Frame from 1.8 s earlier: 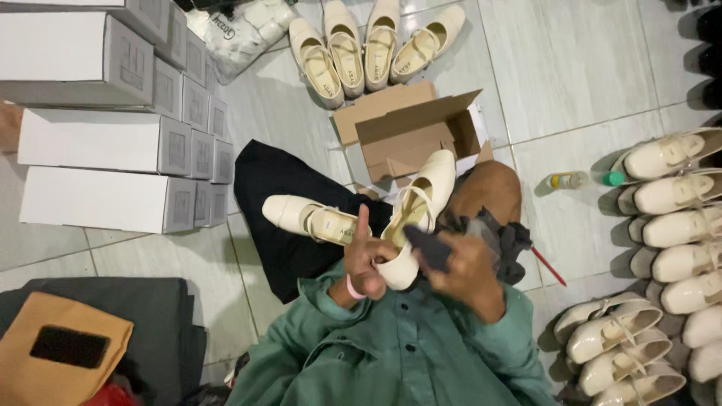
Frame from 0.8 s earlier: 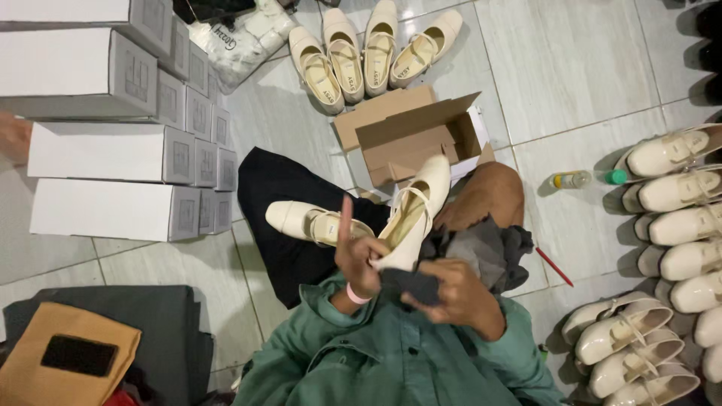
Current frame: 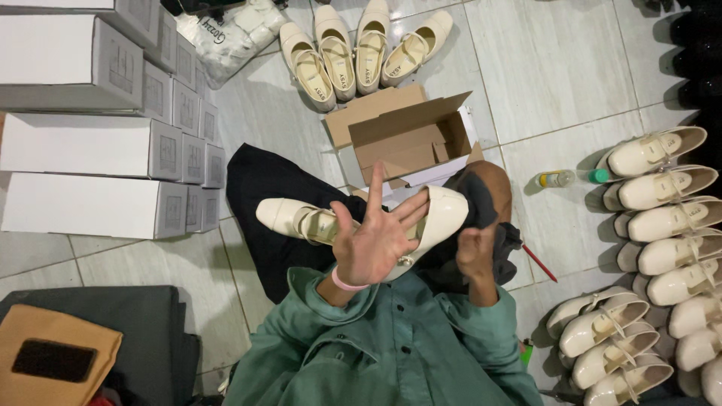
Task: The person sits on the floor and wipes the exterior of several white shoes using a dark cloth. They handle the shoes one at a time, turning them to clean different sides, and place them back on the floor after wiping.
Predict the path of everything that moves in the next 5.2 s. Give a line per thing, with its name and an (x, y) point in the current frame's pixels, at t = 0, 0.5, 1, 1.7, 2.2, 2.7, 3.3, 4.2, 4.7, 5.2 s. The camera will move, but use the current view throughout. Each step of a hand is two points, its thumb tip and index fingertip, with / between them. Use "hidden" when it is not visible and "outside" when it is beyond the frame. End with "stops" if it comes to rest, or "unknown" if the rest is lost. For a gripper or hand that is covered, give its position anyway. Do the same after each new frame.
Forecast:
cream Mary Jane shoe: (431, 226) (424, 226) (426, 222) (408, 217) (409, 205) (432, 211) (444, 232) (443, 224) (441, 223) (438, 216)
dark gray wiping cloth: (481, 226) (461, 235) (469, 228) (466, 235) (492, 241) (550, 280) (598, 331) (537, 238) (541, 246) (552, 246)
small clear bottle with green cap: (569, 178) (569, 178) (569, 178) (569, 178) (569, 178) (569, 178) (569, 178) (580, 185) (582, 214) (629, 245)
left hand: (328, 204)/(380, 161) (315, 206)/(370, 161) (315, 214)/(370, 165) (290, 222)/(344, 162) (336, 201)/(355, 160) (367, 185)/(398, 163) (474, 238)/(481, 188) (448, 263)/(445, 216) (454, 244)/(440, 184) (445, 238)/(434, 174)
right hand: (467, 229)/(473, 195) (446, 252)/(456, 232) (427, 258)/(443, 243) (427, 257)/(441, 242) (559, 234)/(540, 224) (614, 323)/(615, 300) (688, 367)/(663, 315) (575, 182)/(588, 188) (619, 220)/(611, 229) (587, 243)/(633, 241)

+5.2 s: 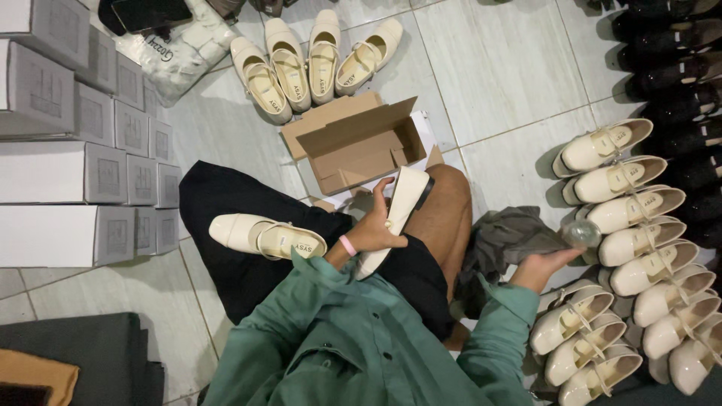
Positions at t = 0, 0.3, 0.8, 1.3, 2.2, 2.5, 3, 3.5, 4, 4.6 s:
cream Mary Jane shoe: (397, 219) (399, 219) (398, 233) (398, 251) (411, 256) (407, 258) (408, 256) (409, 245) (415, 254) (414, 257)
dark gray wiping cloth: (513, 239) (504, 239) (489, 240) (476, 242) (499, 266) (491, 259) (494, 234) (502, 240) stops
small clear bottle with green cap: (580, 232) (536, 203) (500, 198) (522, 216) (548, 246) (533, 231) (523, 204) (530, 213) (538, 219) (541, 213)
left hand: (405, 240)/(389, 178) (410, 248)/(390, 181) (407, 278)/(403, 199) (402, 284)/(421, 220) (403, 291)/(433, 234) (405, 289)/(431, 234) (405, 286)/(432, 231) (412, 281)/(425, 212) (407, 305)/(421, 224) (406, 304)/(424, 222)
right hand: (544, 234)/(586, 228) (562, 196)/(580, 213) (501, 213)/(509, 210) (437, 245)/(448, 241) (547, 250)/(559, 265) (538, 230)/(551, 258) (512, 200)/(531, 211) (532, 211)/(546, 216) (568, 226)/(569, 236) (556, 210)/(568, 221)

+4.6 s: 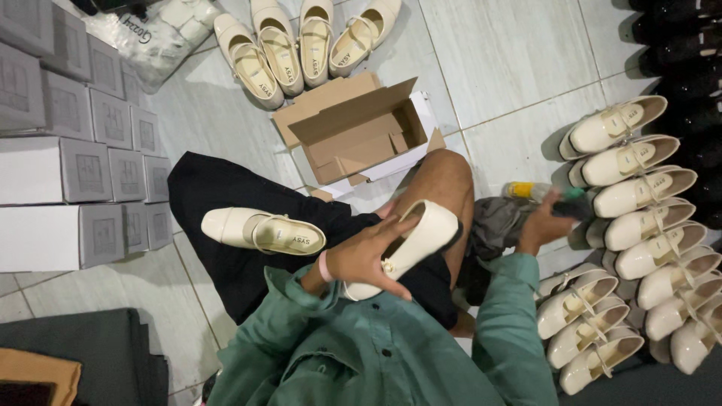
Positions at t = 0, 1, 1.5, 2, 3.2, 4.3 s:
cream Mary Jane shoe: (408, 248) (392, 241) (395, 239) (401, 237) (385, 234) (344, 214)
dark gray wiping cloth: (505, 223) (471, 252) (481, 244) (482, 245) (454, 258) (449, 250)
left hand: (401, 297)/(417, 212) (394, 273)/(418, 207) (411, 265)/(421, 223) (405, 238)/(421, 201) (296, 253)/(325, 197) (323, 278)/(312, 221)
right hand: (558, 188)/(570, 198) (420, 258)/(431, 259) (424, 243)/(435, 243) (434, 254)/(443, 253) (399, 269)/(414, 269) (400, 276)/(413, 275)

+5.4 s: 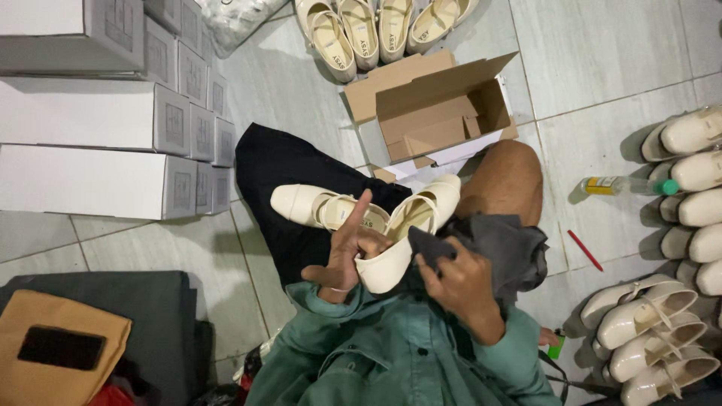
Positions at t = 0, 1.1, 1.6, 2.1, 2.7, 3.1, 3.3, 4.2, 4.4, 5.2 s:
cream Mary Jane shoe: (410, 231) (391, 236) (318, 190) (257, 174) (263, 254) (281, 271) stops
cream Mary Jane shoe: (327, 211) (327, 211) (327, 211) (327, 211) (327, 211) (327, 211) (330, 211) (464, 206) (456, 205) (438, 203)
dark gray wiping cloth: (494, 253) (496, 250) (498, 248) (489, 248) (486, 246) (490, 245) (493, 243) (570, 260) (575, 251) (573, 229)
left hand: (303, 281)/(369, 192) (267, 261)/(342, 190) (168, 229)/(241, 153) (290, 235)/(288, 188) (354, 282)/(338, 253) (379, 245)/(359, 229) (426, 228)/(387, 196) (472, 292)/(482, 233) (486, 276)/(471, 222) (371, 210)/(366, 188)
right hand: (414, 265)/(428, 273) (456, 243)/(459, 256) (458, 223)/(455, 215) (457, 204)/(454, 209) (463, 202)/(458, 203) (466, 200)/(463, 207) (470, 203)/(464, 196) (654, 272)/(651, 266) (657, 246)/(646, 257) (653, 205)/(646, 219)

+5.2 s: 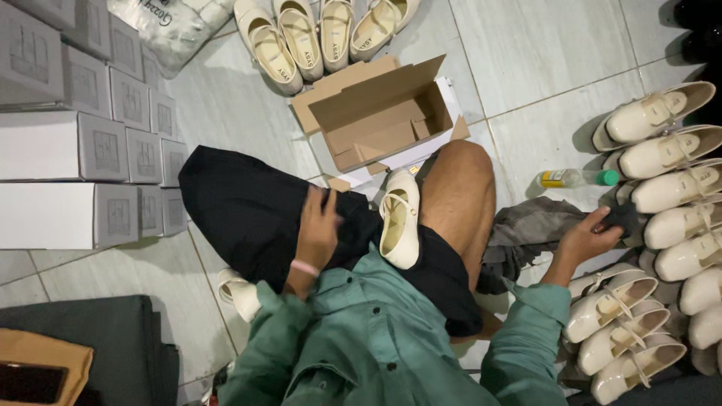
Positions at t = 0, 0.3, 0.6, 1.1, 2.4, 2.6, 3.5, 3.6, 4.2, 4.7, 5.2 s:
cream Mary Jane shoe: (400, 218) (400, 218) (400, 218) (389, 229) (397, 213) (404, 217) (426, 236) (419, 226) (406, 203) (435, 225) (433, 230)
dark gray wiping cloth: (537, 231) (537, 235) (531, 229) (524, 232) (538, 222) (537, 226) (530, 239) (529, 237) (523, 239) (509, 254) (484, 261)
small clear bottle with green cap: (579, 178) (579, 178) (579, 178) (570, 183) (648, 218) (642, 221) (602, 228) (590, 224) (566, 203) (574, 207) (574, 207)
left hand: (337, 224)/(330, 204) (338, 230)/(340, 216) (203, 245)/(190, 232) (384, 221)/(368, 194) (391, 195)/(399, 173) (376, 199)/(400, 172) (405, 279)/(398, 225) (402, 270)/(392, 220) (404, 246)/(397, 217) (418, 283)/(416, 247) (413, 272)/(417, 252)
right hand: (608, 205)/(603, 218) (608, 200)/(608, 213) (609, 198)/(611, 207) (577, 189)/(597, 200) (621, 236)/(630, 218) (610, 232)/(623, 217) (583, 238)/(614, 242) (614, 242)/(621, 250) (577, 197)/(593, 211) (486, 266)/(494, 259) (435, 271)/(447, 271)

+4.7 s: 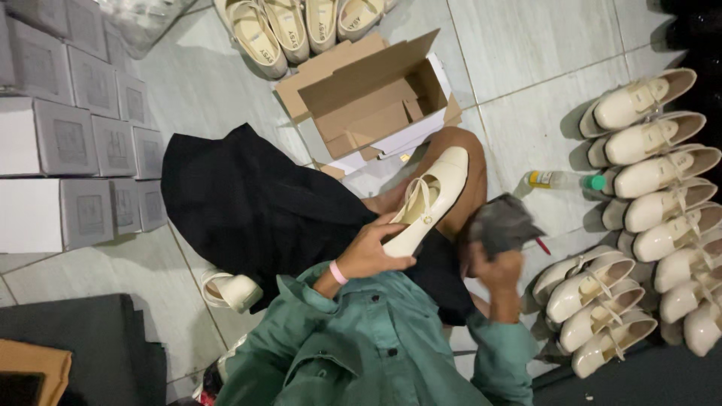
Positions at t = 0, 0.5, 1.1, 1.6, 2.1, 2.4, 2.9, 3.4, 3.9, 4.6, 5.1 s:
cream Mary Jane shoe: (426, 203) (425, 208) (422, 203) (426, 203) (415, 199) (409, 199) (411, 201) (407, 201) (396, 199) (425, 214) (425, 217)
dark gray wiping cloth: (501, 228) (478, 237) (475, 239) (476, 231) (478, 239) (480, 231) (479, 236) (479, 239) (479, 235) (488, 208) (484, 223)
left hand: (412, 264)/(408, 227) (406, 252)/(409, 232) (394, 243)/(405, 232) (395, 240)/(409, 240) (405, 254)/(408, 236) (396, 254)/(403, 231) (389, 259)/(398, 226) (384, 259)/(394, 228) (398, 198)/(402, 198) (429, 224)/(439, 201) (435, 239)/(444, 206)
right hand: (479, 241)/(486, 234) (429, 250)/(440, 249) (428, 272)/(439, 266) (424, 266)/(434, 261) (419, 257)/(435, 257) (421, 250)/(436, 249) (415, 258)/(427, 253) (415, 271)/(425, 264) (412, 263)/(422, 257) (460, 229)/(473, 230) (456, 244)/(468, 242)

